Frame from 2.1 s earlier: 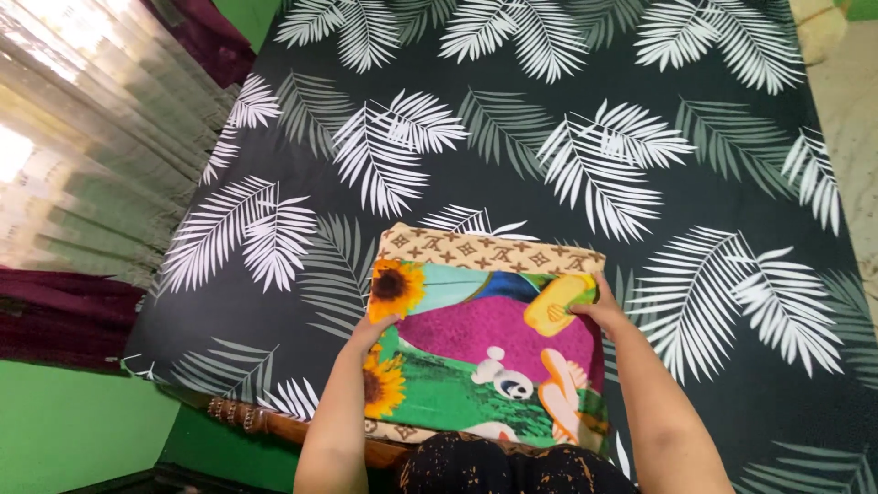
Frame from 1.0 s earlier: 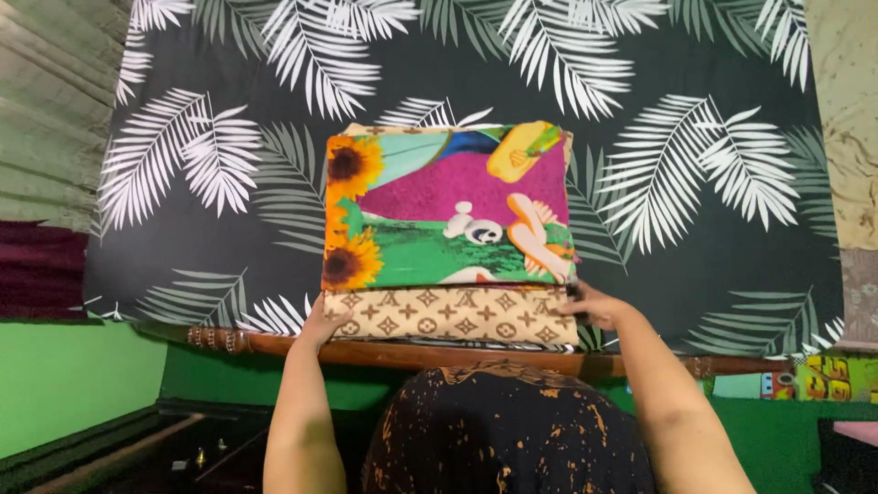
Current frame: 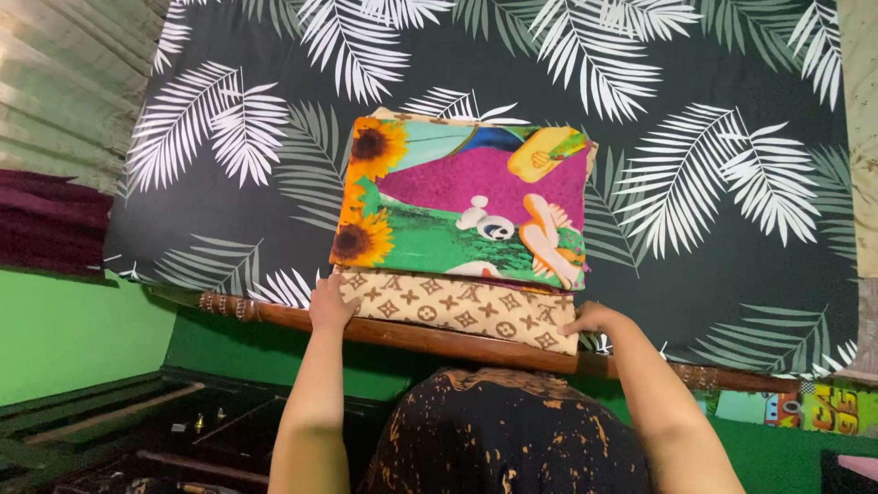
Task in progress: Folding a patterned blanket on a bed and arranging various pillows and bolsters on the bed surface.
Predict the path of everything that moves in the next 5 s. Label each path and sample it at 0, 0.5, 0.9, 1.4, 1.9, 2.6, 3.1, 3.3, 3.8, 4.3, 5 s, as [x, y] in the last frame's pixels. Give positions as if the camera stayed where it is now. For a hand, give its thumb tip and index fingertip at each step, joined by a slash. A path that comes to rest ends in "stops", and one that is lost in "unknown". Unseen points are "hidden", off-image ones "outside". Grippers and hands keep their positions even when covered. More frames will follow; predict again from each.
colorful cartoon sunflower blanket: [464, 203] [471, 203] [475, 205] [469, 200] [468, 200] [467, 221] [469, 232] [468, 237] [460, 227] stops
left hand: [357, 302]/[343, 283] [344, 245]/[341, 256] [370, 232]/[377, 250] [368, 217]/[381, 223] [382, 233]/[396, 241] [372, 259]/[383, 263] [364, 265]/[372, 268] [355, 270]/[313, 280] [411, 201]/[401, 172] [397, 181]/[387, 160] [395, 158]/[383, 143]
right hand: [556, 338]/[573, 326] [594, 262]/[602, 259] [563, 261]/[581, 254] [534, 286]/[519, 287] [582, 248]/[565, 257] [567, 296]/[570, 292] [575, 323]/[570, 309] [599, 320]/[597, 300] [506, 196]/[518, 165] [520, 191]/[530, 170] [527, 161]/[539, 159]

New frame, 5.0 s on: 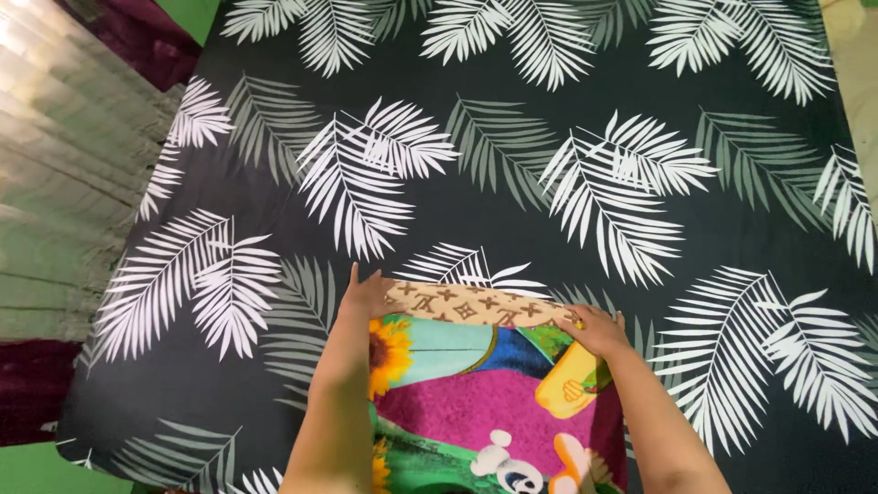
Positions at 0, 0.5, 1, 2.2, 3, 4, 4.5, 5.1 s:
left hand: [406, 308]/[392, 285] [400, 295]/[394, 279] [444, 372]/[440, 338] [520, 443]/[512, 400] [783, 485]/[751, 439] [859, 469]/[822, 428] outside outside
right hand: [554, 320]/[565, 310] [544, 322]/[552, 295] [521, 370]/[534, 336] outside/[787, 478] outside outside outside outside

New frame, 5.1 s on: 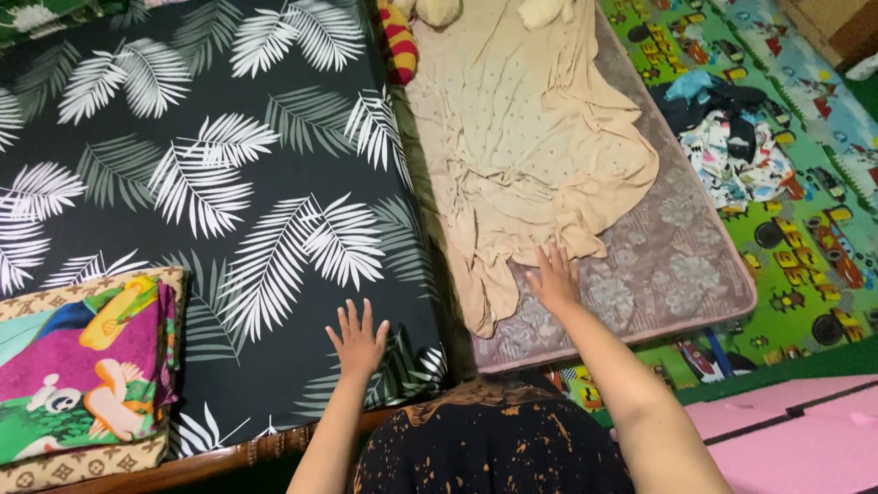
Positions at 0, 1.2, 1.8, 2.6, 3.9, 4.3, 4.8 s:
left hand: [386, 321]/[366, 301] [550, 167]/[523, 153] [497, 59]/[472, 53] [476, 7]/[451, 4] outside outside outside
right hand: [529, 273]/[539, 246] [654, 141]/[657, 115] [592, 24]/[594, 2] outside outside outside outside

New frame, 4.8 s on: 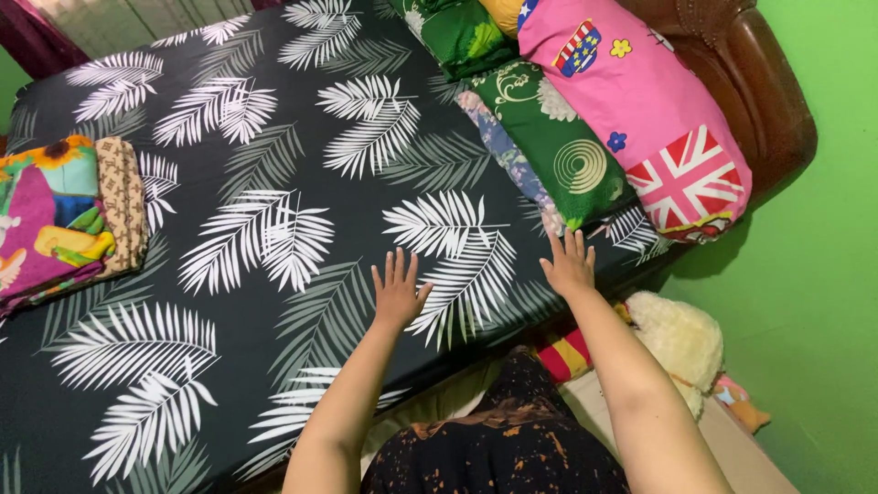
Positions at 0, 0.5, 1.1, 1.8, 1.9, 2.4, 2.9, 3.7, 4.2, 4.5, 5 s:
pink Hello Kitty bolster: [634, 107] [634, 107] [634, 107] [634, 107] [634, 107] [634, 107] [634, 107] [631, 120] [599, 113] [532, 152] [499, 225]
left hand: [431, 283]/[412, 256] [478, 220]/[460, 198] [560, 181]/[544, 161] [560, 167]/[543, 151] [555, 171]/[537, 152] [543, 169]/[526, 148] [540, 173]/[522, 153] [506, 211]/[482, 197] [451, 222]/[427, 220] [404, 210]/[405, 222] [363, 261]/[344, 281]
right hand: [543, 257]/[554, 232] [572, 191]/[583, 168] [639, 155]/[662, 129] [624, 133]/[654, 106] [633, 120]/[664, 101] [629, 110]/[646, 86] [625, 113]/[641, 88] [687, 103]/[683, 114] [632, 64]/[633, 71] [562, 95]/[565, 105] [475, 184]/[478, 187]

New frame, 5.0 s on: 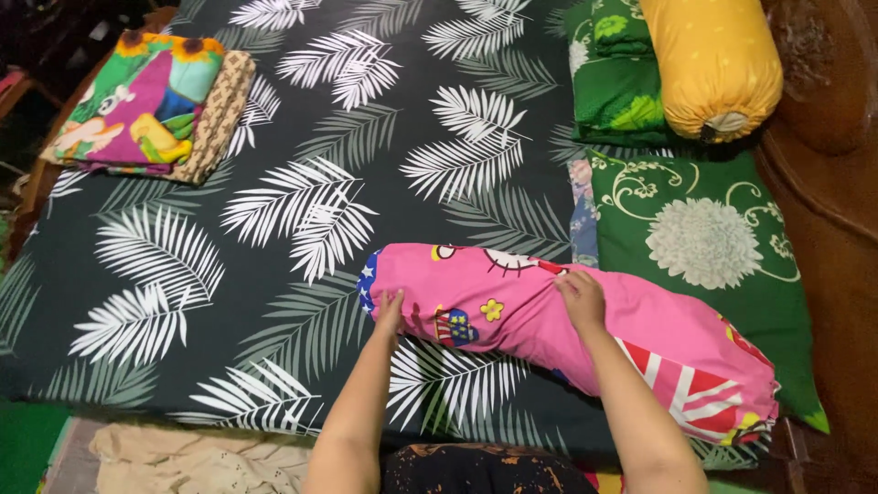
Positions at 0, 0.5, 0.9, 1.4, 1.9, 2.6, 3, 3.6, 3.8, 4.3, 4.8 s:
pink Hello Kitty bolster: [562, 327] [562, 334] [557, 340] [546, 281] [465, 207] [459, 210] [462, 219] [459, 202] [459, 214] [459, 152] [457, 169]
left hand: [405, 285]/[384, 288] [415, 283]/[388, 273] [426, 283]/[425, 280] [368, 205]/[369, 208] [315, 186]/[313, 185] [329, 228]/[307, 239] [344, 230]/[338, 242] [342, 207]/[311, 224] [342, 208]/[338, 237] [323, 144]/[316, 155] [357, 189]/[329, 179]
right hand: [554, 282]/[556, 286] [669, 351]/[713, 344] [657, 360]/[668, 350] [683, 277]/[689, 270] [587, 189]/[590, 182] [547, 262]/[555, 229] [565, 245]/[568, 244] [582, 204]/[575, 227] [577, 231]/[563, 248] [603, 155]/[604, 157] [590, 197]/[607, 195]

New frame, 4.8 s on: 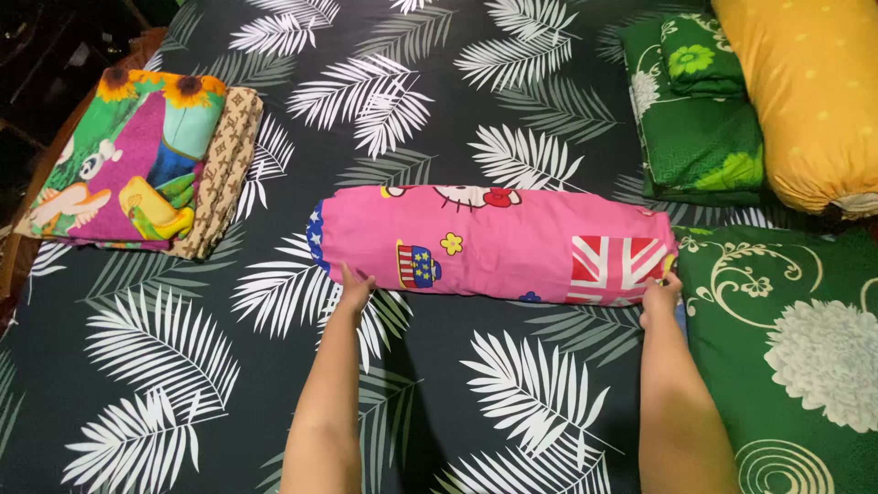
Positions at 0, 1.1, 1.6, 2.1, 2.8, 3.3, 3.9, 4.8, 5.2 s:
pink Hello Kitty bolster: [491, 244] [466, 233] stops
yellow dotted bolster: [809, 96] [809, 96] [809, 96] [809, 96] [809, 96] [809, 96] [822, 94] outside outside
left hand: [377, 277]/[343, 263] [441, 289]/[427, 244] [549, 338]/[548, 285] [586, 343]/[583, 292] [726, 347]/[720, 304] [755, 370]/[745, 316] [754, 359]/[741, 304] [741, 366]/[737, 311] [795, 258]/[768, 273]
right hand: [647, 275]/[666, 271] [772, 419]/[822, 408] outside [841, 455]/outside [795, 347]/[812, 332] [826, 233]/[829, 221] [862, 154]/[826, 169] outside outside

